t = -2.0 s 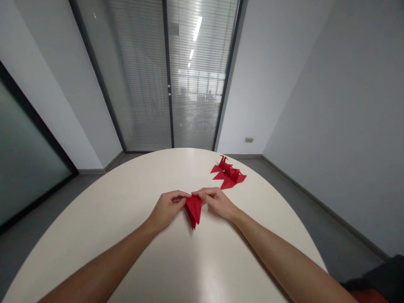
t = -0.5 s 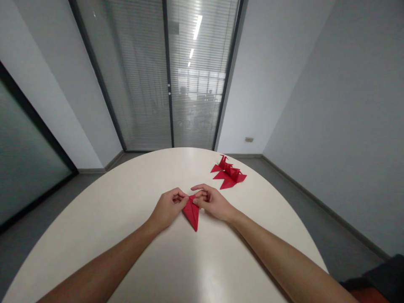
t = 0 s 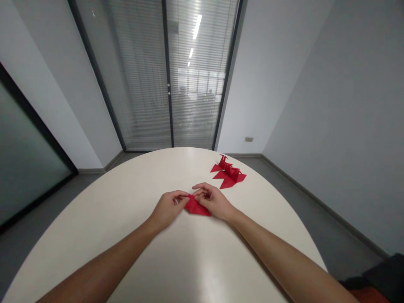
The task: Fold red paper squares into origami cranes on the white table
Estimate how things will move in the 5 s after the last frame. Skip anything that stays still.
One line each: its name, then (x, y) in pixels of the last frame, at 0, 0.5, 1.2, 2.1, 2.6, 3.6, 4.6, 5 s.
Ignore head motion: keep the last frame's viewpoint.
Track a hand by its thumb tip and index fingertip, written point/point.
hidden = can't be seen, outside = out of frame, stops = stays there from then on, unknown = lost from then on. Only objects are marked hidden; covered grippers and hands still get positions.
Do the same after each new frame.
red origami paper crane: (196, 206) (193, 203) (192, 190) (192, 193) (192, 193) (190, 191) (191, 193) (191, 196)
left hand: (190, 198)/(192, 198) (187, 202)/(190, 200) (188, 197)/(188, 194) (188, 196)/(186, 191) (188, 197)/(186, 194) (187, 196)/(188, 189) (186, 195)/(188, 195) (190, 195)/(191, 194)
right hand: (197, 200)/(193, 191) (195, 196)/(193, 195) (195, 197)/(197, 180) (196, 198)/(199, 197) (197, 197)/(198, 193) (196, 197)/(195, 189) (194, 196)/(193, 193) (192, 199)/(192, 197)

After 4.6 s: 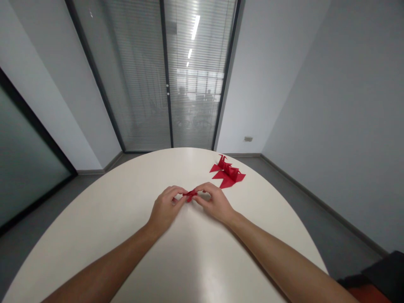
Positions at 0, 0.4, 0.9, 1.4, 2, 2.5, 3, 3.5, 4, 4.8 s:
right hand: (194, 197)/(192, 194) (192, 200)/(192, 198) (193, 198)/(193, 197) (192, 198)/(194, 193) (194, 193)/(194, 193) (195, 196)/(194, 196) (194, 197)/(193, 192) (199, 190)/(197, 185) (201, 189)/(199, 190) (197, 192)/(194, 191)

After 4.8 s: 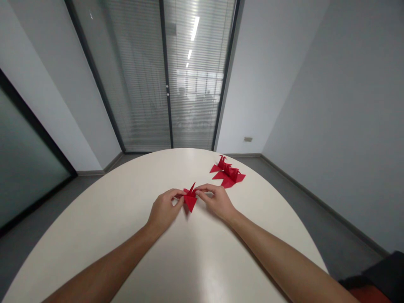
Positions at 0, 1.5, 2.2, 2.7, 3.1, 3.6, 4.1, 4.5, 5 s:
left hand: (182, 197)/(187, 195) (182, 195)/(187, 191) (178, 194)/(182, 191) (184, 195)/(186, 196) (185, 194)/(184, 193) (187, 200)/(185, 186) (185, 196)/(185, 190) (184, 197)/(187, 195) (186, 199)/(187, 198)
right hand: (197, 192)/(194, 191) (193, 200)/(191, 193) (192, 206)/(189, 197) (192, 205)/(189, 197) (193, 205)/(189, 197) (194, 199)/(194, 188) (198, 194)/(192, 190) (194, 198)/(193, 197) (195, 196)/(195, 199)

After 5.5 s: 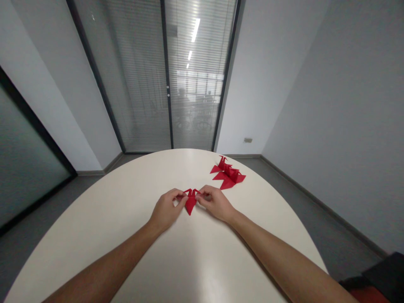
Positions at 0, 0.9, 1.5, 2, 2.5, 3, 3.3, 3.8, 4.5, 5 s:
red origami paper crane: (191, 200) (190, 200) (190, 200) (191, 203) (241, 181) (247, 188) (244, 186) (240, 187) stops
left hand: (187, 197)/(187, 199) (187, 196)/(188, 198) (186, 196)/(188, 197) (186, 195)/(188, 200) (184, 195)/(186, 200) (188, 195)/(189, 201) (189, 195)/(190, 201) (187, 195)/(188, 200) (185, 206)/(183, 192) (184, 207)/(183, 192)
right hand: (197, 197)/(196, 199) (195, 196)/(194, 199) (195, 199)/(197, 202) (196, 201)/(197, 203) (239, 182)/(243, 186) (252, 187)/(255, 189) (248, 185)/(252, 186) (244, 177)/(253, 180) (192, 213)/(191, 194) (191, 213)/(190, 194)

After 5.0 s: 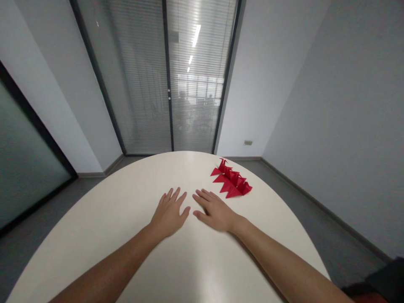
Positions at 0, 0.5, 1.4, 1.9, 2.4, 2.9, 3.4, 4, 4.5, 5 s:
red origami paper crane: (239, 189) (239, 189) (236, 191) (219, 191) (196, 201) (196, 194) (200, 202) (202, 202) (201, 190) (196, 187)
left hand: (188, 208)/(186, 194) (192, 212)/(190, 195) (193, 217)/(195, 199) (194, 204)/(196, 192) (197, 199)/(200, 193) (195, 192)/(197, 197) (200, 196)/(202, 204) (198, 197)/(201, 201) (197, 193)/(200, 190) (199, 192)/(196, 183)
right hand: (195, 214)/(193, 195) (197, 214)/(195, 195) (237, 181)/(241, 170) (227, 180)/(229, 185) (204, 191)/(204, 191) (205, 187)/(202, 180) (203, 191)/(202, 192) (205, 184)/(208, 186) (196, 205)/(199, 179) (205, 188)/(205, 188)

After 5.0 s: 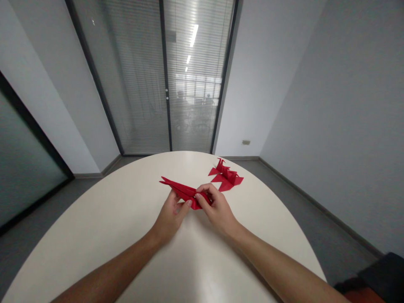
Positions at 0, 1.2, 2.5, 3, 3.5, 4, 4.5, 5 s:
red origami paper crane: (188, 194) (183, 193) (196, 203) stops
left hand: (191, 199)/(188, 189) (183, 191)/(185, 190) (193, 205)/(191, 197) (192, 205)/(188, 194) (193, 199)/(191, 202) (196, 204)/(194, 201) (194, 203)/(191, 203) (191, 206)/(186, 206)

